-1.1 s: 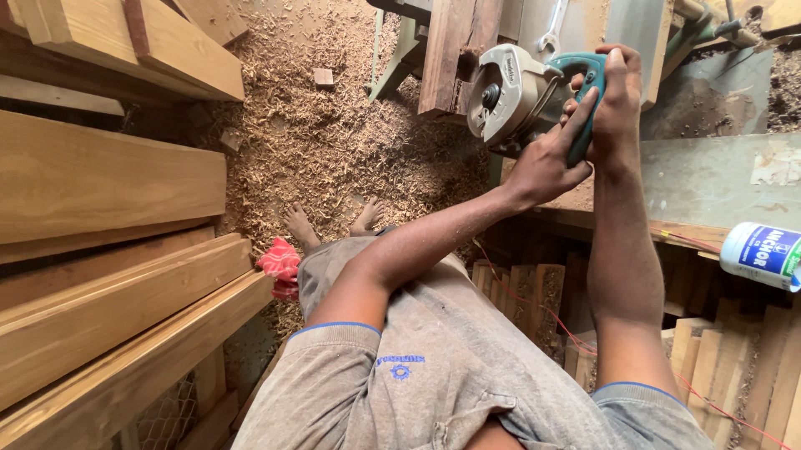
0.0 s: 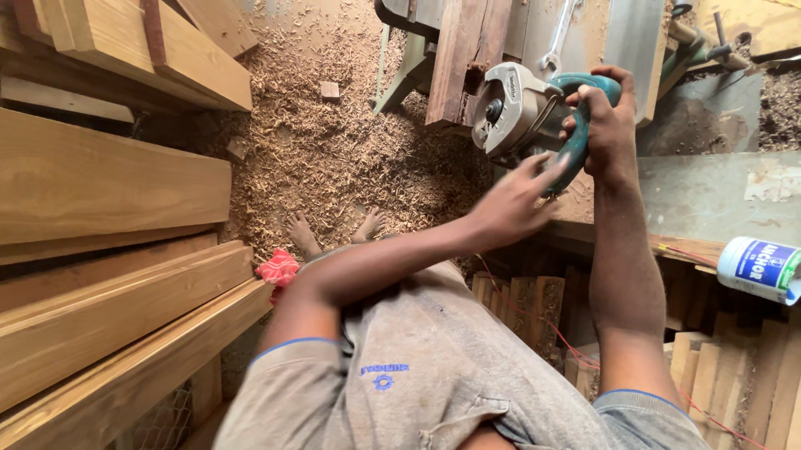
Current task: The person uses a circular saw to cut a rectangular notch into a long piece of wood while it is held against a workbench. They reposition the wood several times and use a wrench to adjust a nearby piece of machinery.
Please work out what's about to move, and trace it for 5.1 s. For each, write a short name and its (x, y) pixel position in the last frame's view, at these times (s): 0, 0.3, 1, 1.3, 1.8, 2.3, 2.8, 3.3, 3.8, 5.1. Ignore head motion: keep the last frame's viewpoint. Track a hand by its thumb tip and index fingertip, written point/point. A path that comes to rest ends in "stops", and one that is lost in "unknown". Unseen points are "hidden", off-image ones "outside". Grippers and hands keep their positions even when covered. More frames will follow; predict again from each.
teal and silver circular saw: (546, 116) (545, 120) (539, 133) (533, 135) (524, 135) (522, 135) (549, 119) (547, 114) (544, 115) (521, 140)
left hand: (548, 196)/(553, 145) (432, 111)/(421, 86) (456, 102)/(440, 84) stops
right hand: (585, 89)/(600, 70) (584, 91)/(600, 71) (580, 112)/(596, 93) (572, 120)/(588, 103) (561, 131)/(577, 114) (557, 135)/(575, 116) (599, 81)/(611, 59) (597, 75)/(611, 51) (590, 75)/(604, 53) (560, 135)/(575, 118)

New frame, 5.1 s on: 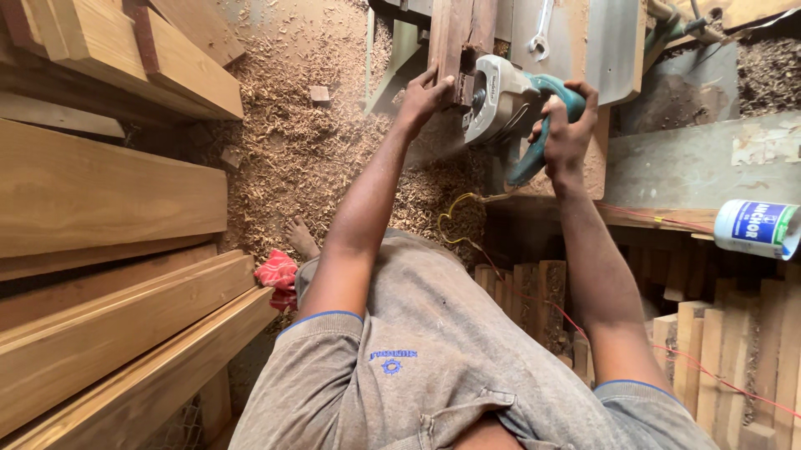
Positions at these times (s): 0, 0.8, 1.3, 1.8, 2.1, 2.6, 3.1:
teal and silver circular saw: (517, 110) (533, 100) (540, 91) (530, 103) (529, 108) (516, 114) (539, 90)
right hand: (554, 101)/(567, 84) (577, 63)/(589, 45) (583, 49)/(592, 30) (569, 70)/(581, 49) (568, 82)/(579, 61) (551, 107)/(563, 88) (590, 49)/(595, 30)

